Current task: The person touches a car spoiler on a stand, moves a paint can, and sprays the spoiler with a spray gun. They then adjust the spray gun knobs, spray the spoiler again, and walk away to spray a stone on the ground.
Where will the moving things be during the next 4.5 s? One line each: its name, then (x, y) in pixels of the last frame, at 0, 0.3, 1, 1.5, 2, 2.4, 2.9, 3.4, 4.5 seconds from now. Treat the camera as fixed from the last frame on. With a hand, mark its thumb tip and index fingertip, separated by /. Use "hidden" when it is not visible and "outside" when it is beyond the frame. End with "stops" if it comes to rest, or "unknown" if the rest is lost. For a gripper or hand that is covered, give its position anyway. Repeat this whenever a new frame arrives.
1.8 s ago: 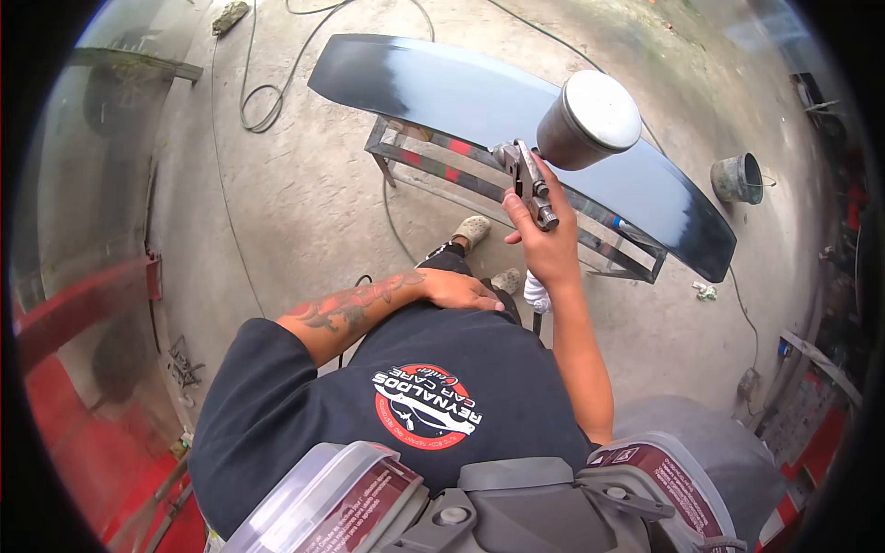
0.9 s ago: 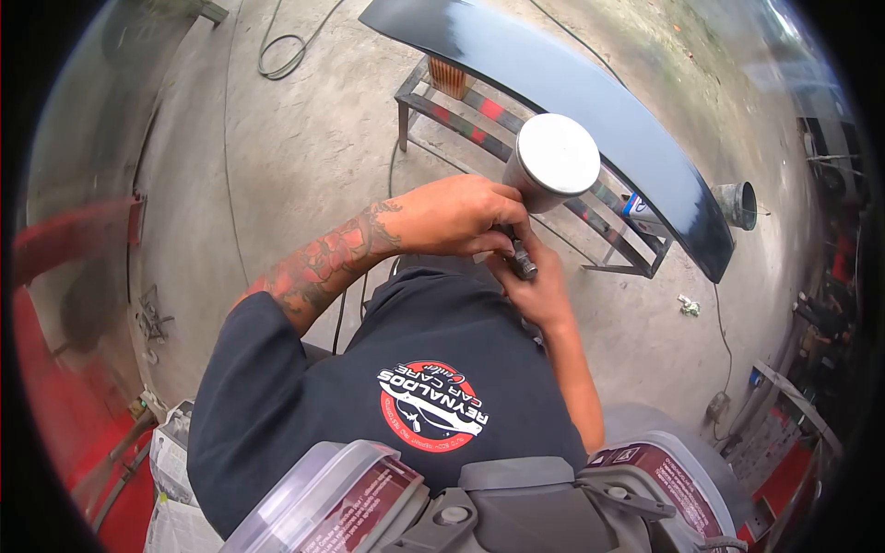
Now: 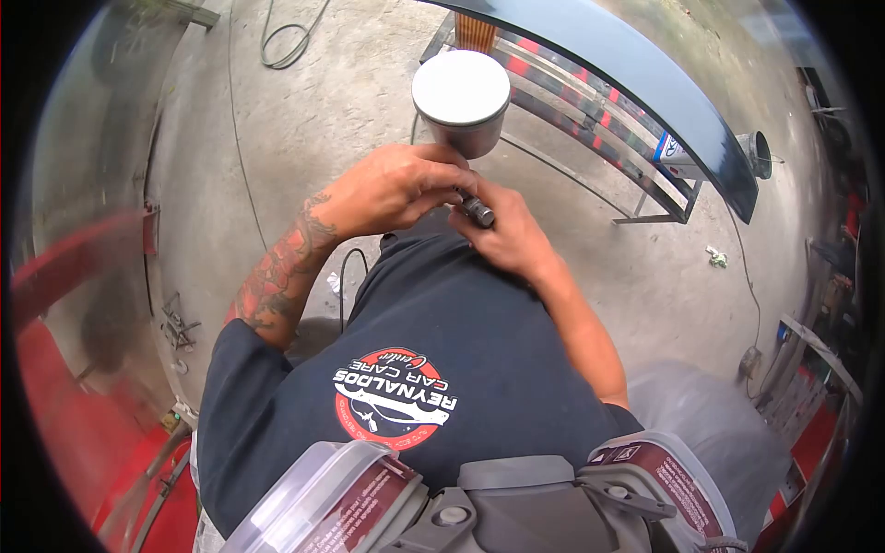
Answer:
metal spray gun with paint cup: (460, 145) (435, 124) (413, 112) (427, 118) (430, 113) (466, 104) (475, 94) (468, 91) (434, 86)
left hand: (448, 200)/(467, 187) (415, 174)/(436, 164) (395, 157)/(413, 131) (402, 166)/(415, 142) (418, 168)/(432, 127) (444, 199)/(450, 195) (467, 204)/(483, 184) (468, 208)/(485, 190) (458, 201)/(475, 178)
right hand: (458, 220)/(450, 181) (428, 200)/(424, 158) (413, 177)/(408, 138) (421, 183)/(415, 141) (425, 180)/(424, 130) (448, 168)/(458, 116) (454, 155)/(463, 101) (450, 155)/(460, 103) (408, 140)/(421, 94)

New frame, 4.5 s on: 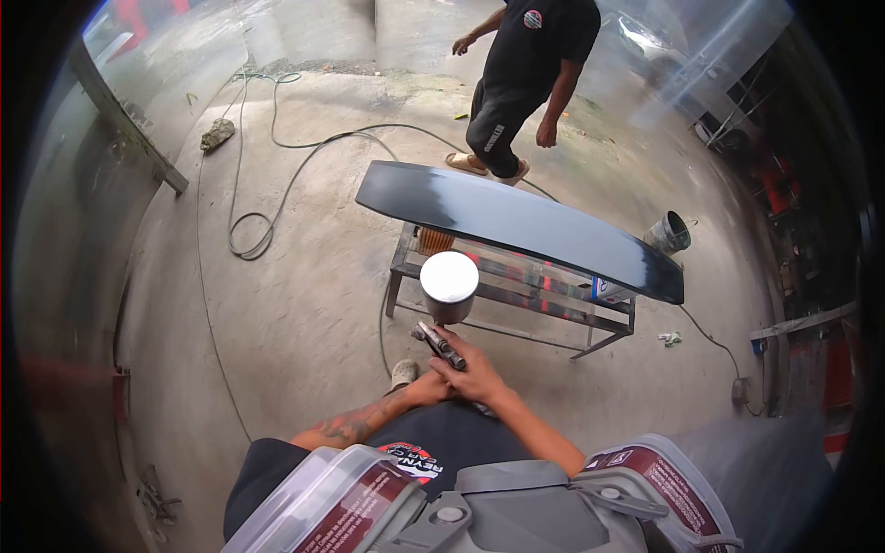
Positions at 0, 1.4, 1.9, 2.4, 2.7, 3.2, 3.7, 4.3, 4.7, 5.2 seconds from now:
metal spray gun with paint cup: (444, 318) (430, 315) (419, 313) (420, 307) (422, 310) (428, 298) (442, 303) (513, 345) (526, 348) (547, 336)
left hand: (463, 394)/(470, 374) (453, 395)/(461, 381) (450, 392)/(442, 392) (439, 390)/(438, 391) (439, 390)/(437, 392) (435, 374)/(440, 376) (439, 382)/(445, 380) (473, 409)/(477, 408) (482, 410)/(485, 409) (497, 403)/(508, 394)
right hand: (432, 362)/(435, 325) (417, 359)/(421, 326) (412, 358)/(412, 323) (411, 350)/(413, 316) (410, 351)/(412, 315) (412, 329)/(421, 295) (423, 337)/(432, 305) (482, 366)/(504, 344) (495, 365)/(519, 343) (517, 360)/(533, 336)

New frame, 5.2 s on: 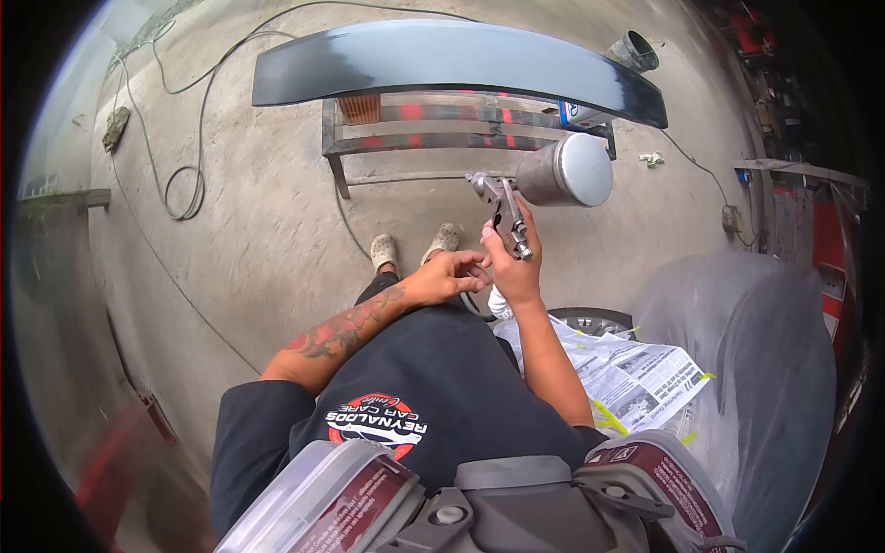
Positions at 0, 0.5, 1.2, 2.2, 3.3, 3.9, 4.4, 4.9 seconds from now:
metal spray gun with paint cup: (521, 194) (676, 204) (702, 143) outside (655, 48) outside (616, 39) (682, 158)
left hand: (481, 284)/(491, 268) (453, 237)/(451, 226) (482, 224)/(481, 214) (358, 233)/(359, 223) (362, 247)/(358, 242) (336, 281)/(333, 274) (331, 261)/(328, 256) (376, 231)/(372, 225)
right hand: (491, 232)/(504, 197) (652, 211)/(661, 200) (687, 149)/(688, 145) (421, 25)/(429, 22) (639, 54)/(639, 59) outside (600, 55)/(598, 57) (657, 166)/(664, 156)

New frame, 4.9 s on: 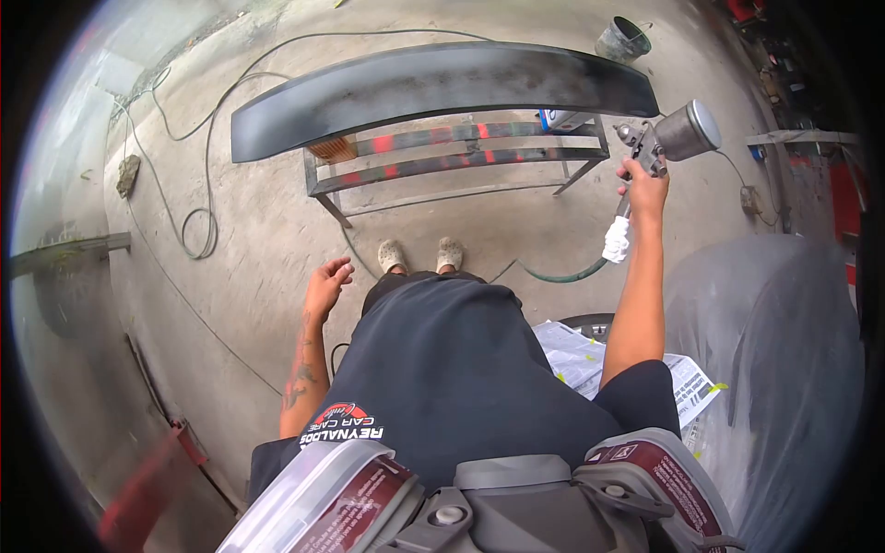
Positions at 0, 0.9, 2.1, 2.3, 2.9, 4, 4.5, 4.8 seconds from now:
metal spray gun with paint cup: (655, 145) (577, 166) (720, 130) (717, 112) (684, 158) (659, 205) (711, 153) (715, 131)
left hand: (349, 266)/(349, 260) (354, 268)/(353, 263) (524, 244)/(505, 240) (532, 244)/(513, 241) (629, 231)/(611, 229) (638, 173)/(628, 197) (651, 143)/(663, 155) (673, 214)/(673, 209)
right hand: (627, 160)/(636, 146) (551, 196)/(561, 169) (710, 140)/(706, 131) (713, 124)/(704, 110) (676, 185)/(676, 155) (650, 235)/(656, 201) (701, 190)/(698, 142) (701, 169)/(692, 115)

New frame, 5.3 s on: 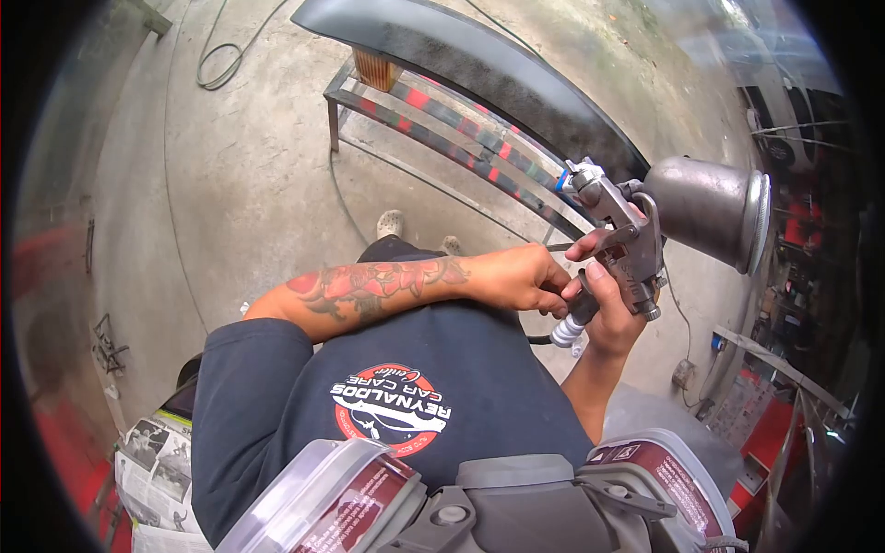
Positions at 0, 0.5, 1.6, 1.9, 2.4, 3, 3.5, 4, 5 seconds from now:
metal spray gun with paint cup: (639, 228) (607, 228) (573, 205) (550, 196) (561, 202) (587, 223) (598, 227) (593, 224) (599, 230)
left hand: (559, 313)/(556, 308) (527, 309)/(529, 307) (517, 269)/(543, 235) (521, 259)/(551, 237) (524, 255)/(541, 240) (552, 273)/(580, 253) (570, 281)/(592, 265) (561, 274)/(587, 261) (568, 281)/(599, 263)
right hand: (595, 267)/(624, 208) (553, 286)/(590, 209) (528, 250)/(564, 186) (502, 261)/(531, 188) (512, 262)/(546, 193) (537, 277)/(580, 214) (551, 279)/(589, 221) (555, 280)/(592, 223) (559, 284)/(595, 228)

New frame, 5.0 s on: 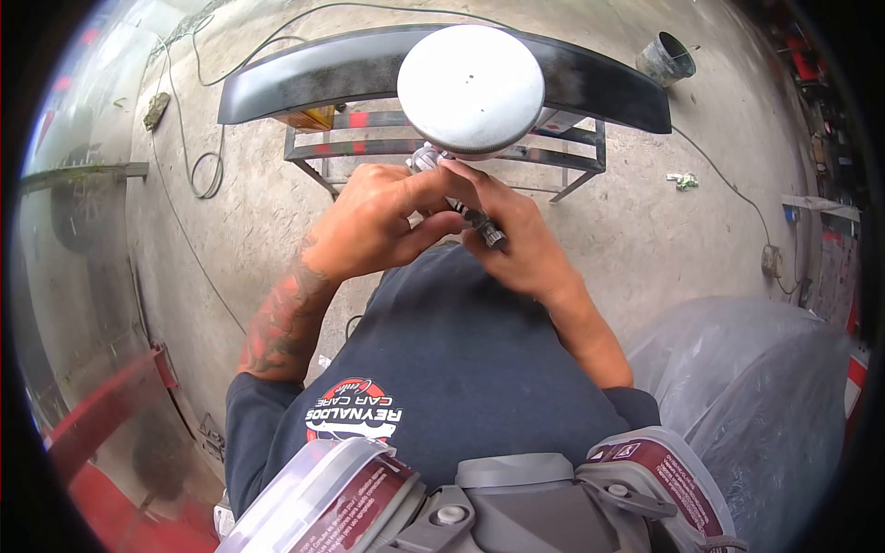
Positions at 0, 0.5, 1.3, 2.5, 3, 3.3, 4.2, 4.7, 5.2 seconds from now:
metal spray gun with paint cup: (459, 155) (460, 160) (456, 161) (471, 165) (461, 159) (443, 156) (161, 182) (119, 159) (113, 136)
left hand: (450, 227)/(469, 191) (454, 230)/(468, 202) (436, 222)/(476, 206) (467, 235)/(476, 210) (486, 262)/(487, 254) (495, 257)/(495, 251) (212, 243)/(219, 243) (149, 207)/(155, 199) (164, 271)/(169, 273)
right hand: (465, 232)/(450, 156) (467, 237)/(449, 164) (465, 237)/(447, 159) (466, 236)/(456, 162) (461, 221)/(449, 159) (439, 218)/(430, 153) (166, 217)/(166, 181) (118, 186)/(119, 162) (107, 161)/(113, 140)

